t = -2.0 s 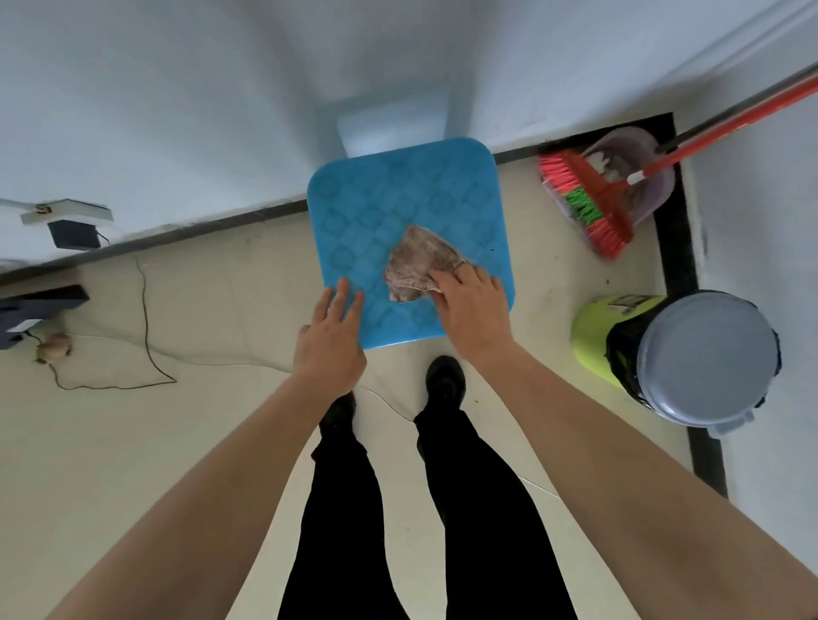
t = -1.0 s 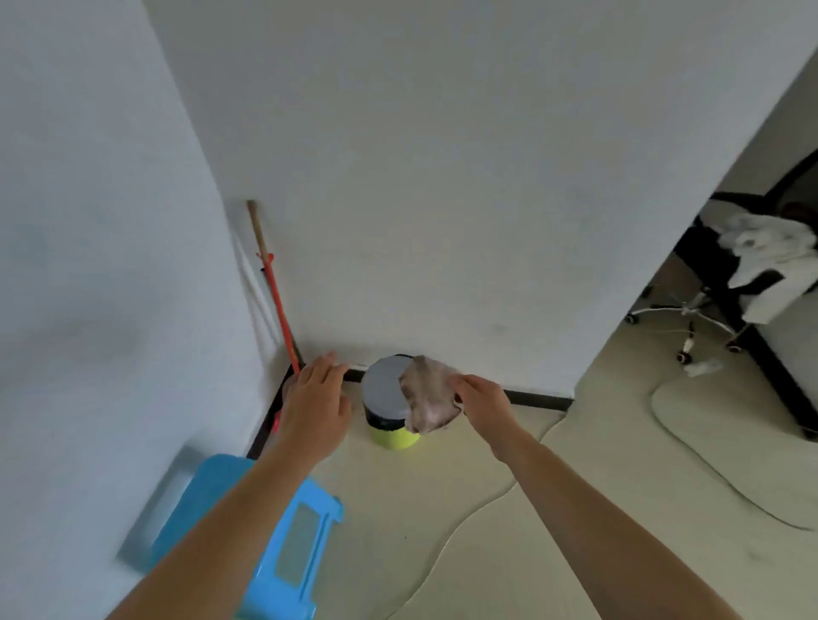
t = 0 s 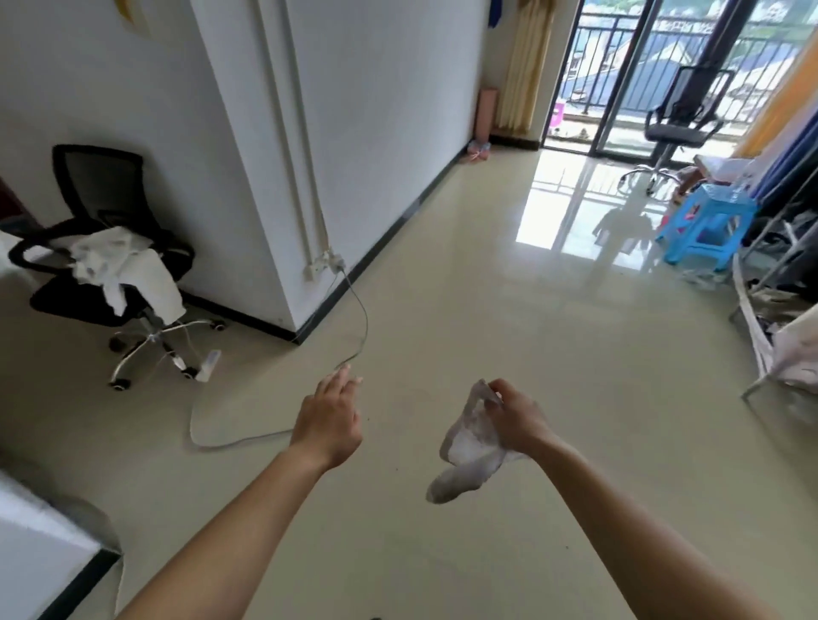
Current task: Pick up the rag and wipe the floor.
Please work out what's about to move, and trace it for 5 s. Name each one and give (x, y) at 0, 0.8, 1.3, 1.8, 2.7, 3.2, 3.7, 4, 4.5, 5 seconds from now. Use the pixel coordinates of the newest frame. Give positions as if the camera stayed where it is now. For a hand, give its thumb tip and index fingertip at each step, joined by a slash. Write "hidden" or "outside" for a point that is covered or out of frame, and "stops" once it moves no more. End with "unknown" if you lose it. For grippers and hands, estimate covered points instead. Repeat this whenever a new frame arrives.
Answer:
pale lilac-grey rag: (470, 445) (677, 264) (666, 202) (656, 176) (561, 220) (522, 294) (519, 316) (512, 312) (521, 314) (532, 324)
left hand: (356, 410)/(359, 376) (606, 228)/(598, 216) (617, 191)/(608, 184) (618, 160)/(606, 155) (551, 226)/(537, 231) (524, 309)/(515, 314) (508, 332)/(499, 334) (508, 332)/(499, 333) (509, 338)/(500, 339) (510, 340)/(501, 339)
right hand: (489, 398)/(481, 394) (686, 239)/(680, 248) (680, 194)/(666, 186) (662, 168)/(649, 164) (562, 218)/(548, 214) (526, 290)/(515, 290) (522, 323)/(511, 317) (515, 317)/(503, 313) (526, 317)/(514, 315) (538, 328)/(525, 327)

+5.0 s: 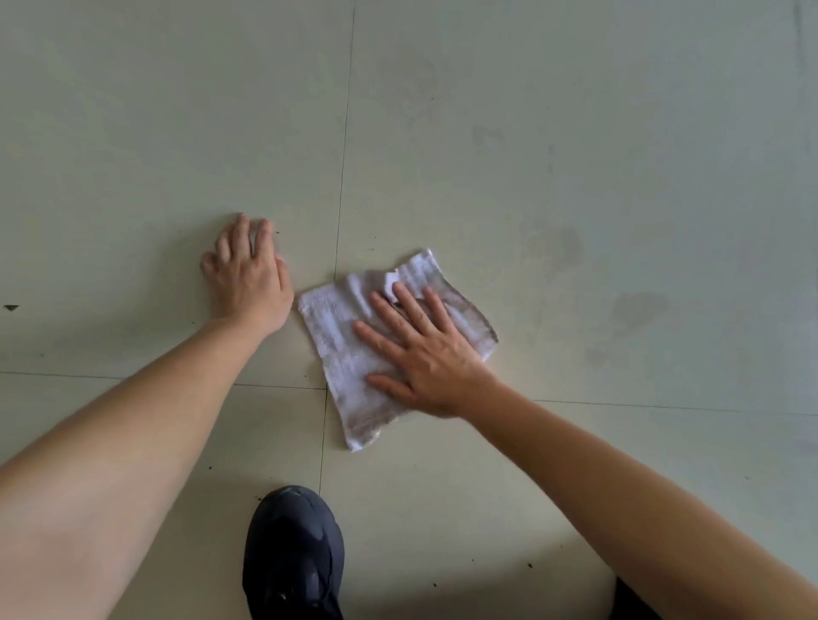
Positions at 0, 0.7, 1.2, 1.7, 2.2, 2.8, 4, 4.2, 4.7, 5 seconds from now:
pale lilac-grey rag: (391, 345) (430, 268) (437, 177) (448, 145) (449, 46) outside (488, 33) (433, 106) (534, 177) (499, 283)
left hand: (271, 267)/(264, 234) (270, 260)/(264, 232) (272, 255)/(261, 231) (311, 166)/(297, 131) (315, 133)/(308, 101) (316, 131)/(308, 101) (316, 129)/(308, 98) (315, 131)/(311, 98) (345, 145)/(329, 119) (429, 185)/(420, 155)
right hand: (373, 374)/(361, 319) (450, 279)/(434, 237) (430, 201)/(444, 161) (461, 166)/(464, 135) (458, 68)/(445, 28) (431, 7)/outside (488, 59)/(488, 27) (436, 143)/(428, 97) (549, 210)/(537, 167) (530, 318)/(507, 276)

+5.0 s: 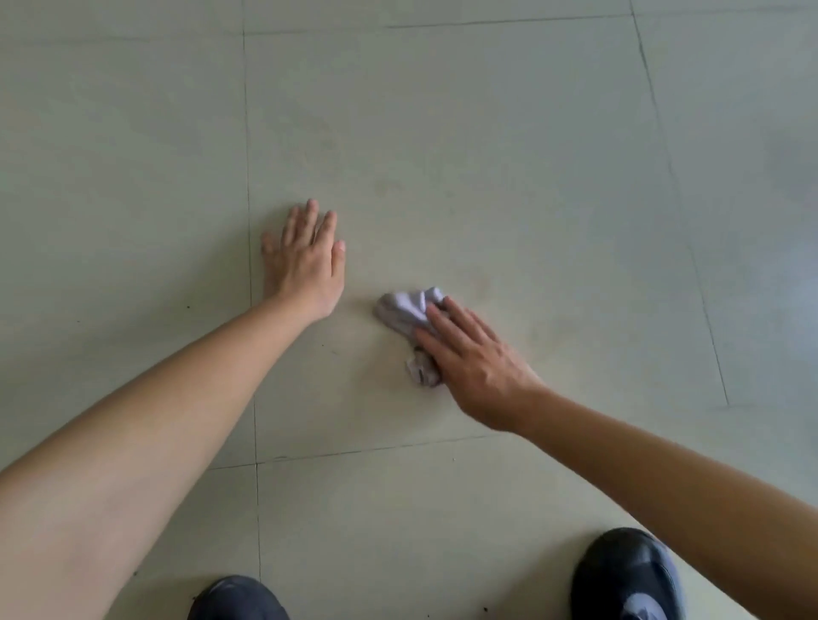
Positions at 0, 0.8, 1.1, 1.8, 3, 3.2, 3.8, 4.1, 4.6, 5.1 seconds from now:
pale lilac-grey rag: (417, 329) (383, 345) (526, 170) (386, 116) (533, 85) (432, 185) (528, 236) (531, 293) (476, 384) (590, 360)
left hand: (336, 242)/(326, 213) (316, 243)/(310, 218) (305, 236)/(306, 217) (312, 169)/(294, 142) (312, 168)/(296, 142) (312, 169)/(296, 142) (406, 259)/(408, 226) (400, 291)/(400, 253) (406, 300)/(402, 265) (425, 292)/(425, 263)
right hand: (451, 358)/(423, 321) (417, 369)/(387, 343) (515, 193)/(522, 162) (385, 147)/(384, 112) (520, 113)/(530, 89) (447, 223)/(437, 186) (529, 274)/(525, 229) (561, 328)/(542, 288) (505, 432)/(488, 388) (567, 395)/(587, 357)

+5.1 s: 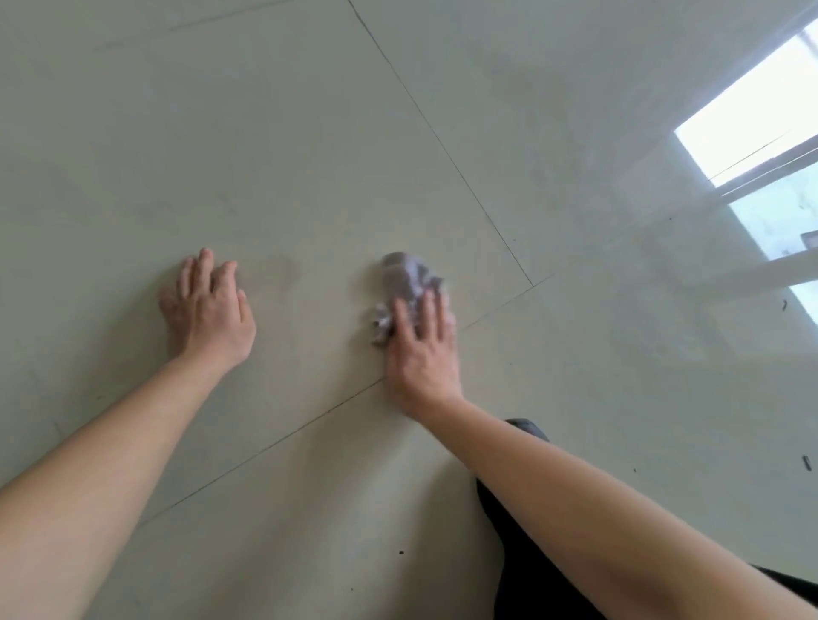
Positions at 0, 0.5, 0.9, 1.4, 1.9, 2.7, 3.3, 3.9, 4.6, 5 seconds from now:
pale lilac-grey rag: (406, 295) (460, 185) (383, 143) (220, 140) (253, 73) (153, 56) (348, 12) (509, 104) (501, 171) (514, 212)
left hand: (234, 296)/(226, 269) (219, 296)/(216, 273) (203, 240)/(185, 214) (203, 208)/(183, 184) (202, 206)/(183, 184) (221, 182)/(184, 160) (223, 184)/(186, 160) (276, 172)/(245, 155) (445, 170)/(434, 138) (439, 191)/(448, 159)
right hand: (400, 334)/(406, 293) (434, 210)/(450, 186) (382, 174)/(382, 145) (241, 171)/(226, 141) (249, 106)/(251, 71) (160, 93)/(144, 56) (335, 46)/(345, 24) (510, 132)/(510, 107) (531, 202)/(514, 174) (509, 249)/(515, 211)

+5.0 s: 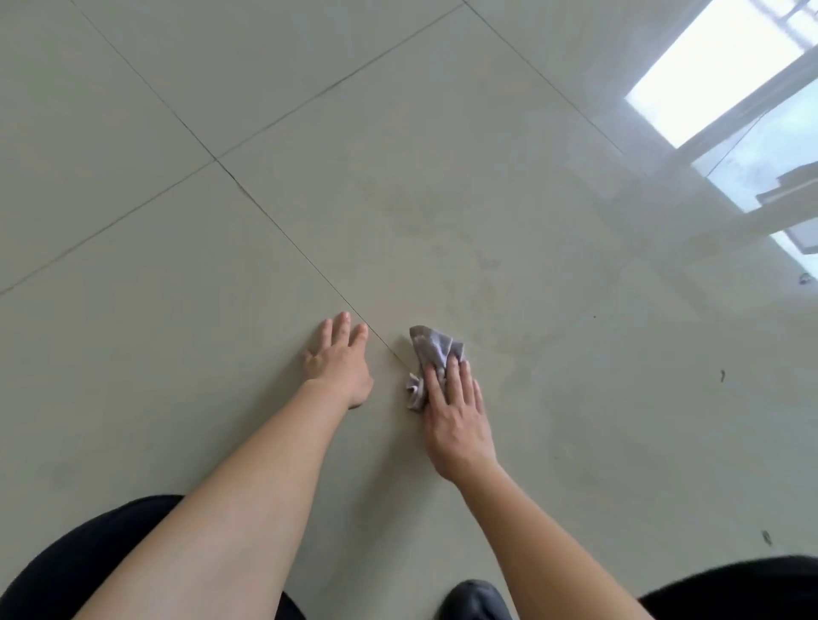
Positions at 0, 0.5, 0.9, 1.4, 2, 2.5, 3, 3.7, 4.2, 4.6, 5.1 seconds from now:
pale lilac-grey rag: (435, 363) (502, 306) (423, 368) (534, 319) (522, 269) (422, 284) (428, 202) (382, 159) (377, 130) (235, 169) (354, 147)
left hand: (354, 367)/(360, 321) (360, 352)/(360, 320) (364, 331)/(364, 299) (369, 327)/(364, 296) (368, 328)/(363, 297) (357, 322)/(347, 297) (291, 253)/(251, 233) stops
right hand: (436, 405)/(435, 362) (501, 333)/(507, 302) (435, 408)/(423, 373) (518, 352)/(531, 322) (515, 300)/(521, 271) (434, 314)/(424, 285) (422, 231)/(426, 202) (376, 195)/(379, 167) (378, 162)/(379, 135) (256, 197)/(237, 174) (358, 178)/(353, 151)

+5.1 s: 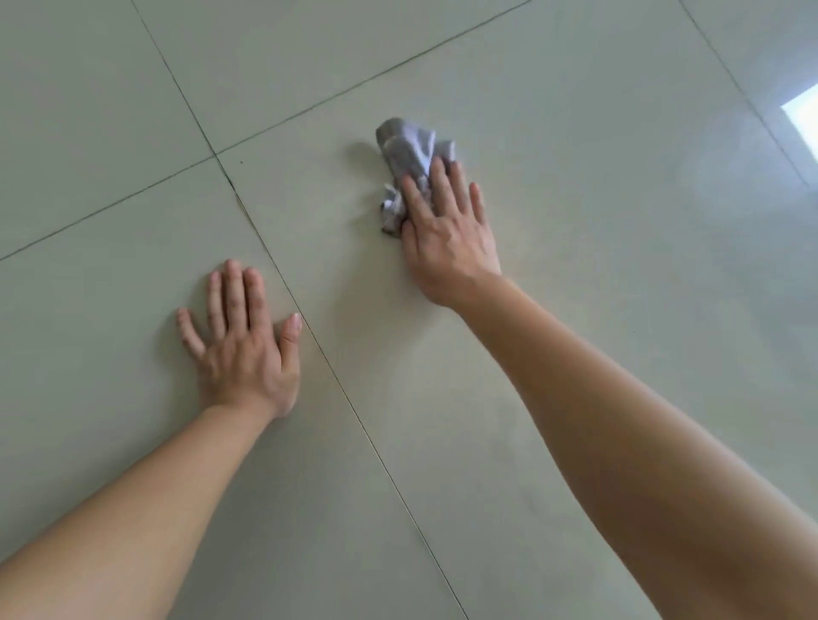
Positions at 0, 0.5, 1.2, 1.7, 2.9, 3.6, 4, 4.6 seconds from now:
pale lilac-grey rag: (413, 169) (671, 326) (627, 488) (761, 406) (804, 236) (717, 330) (784, 168) (779, 119)
left hand: (291, 316)/(247, 275) (320, 324)/(280, 281) (519, 511)/(522, 446) (594, 529)/(552, 469) (554, 375)/(546, 321) (546, 257)/(519, 206) (498, 272)/(483, 216) (446, 215)/(402, 173)
right hand: (410, 218)/(411, 173) (639, 368)/(659, 324) (617, 538)/(627, 478) (753, 451)/(756, 394) (757, 272)/(785, 235) (686, 372)/(700, 313) (721, 202)/(746, 166) (741, 158)/(758, 124)

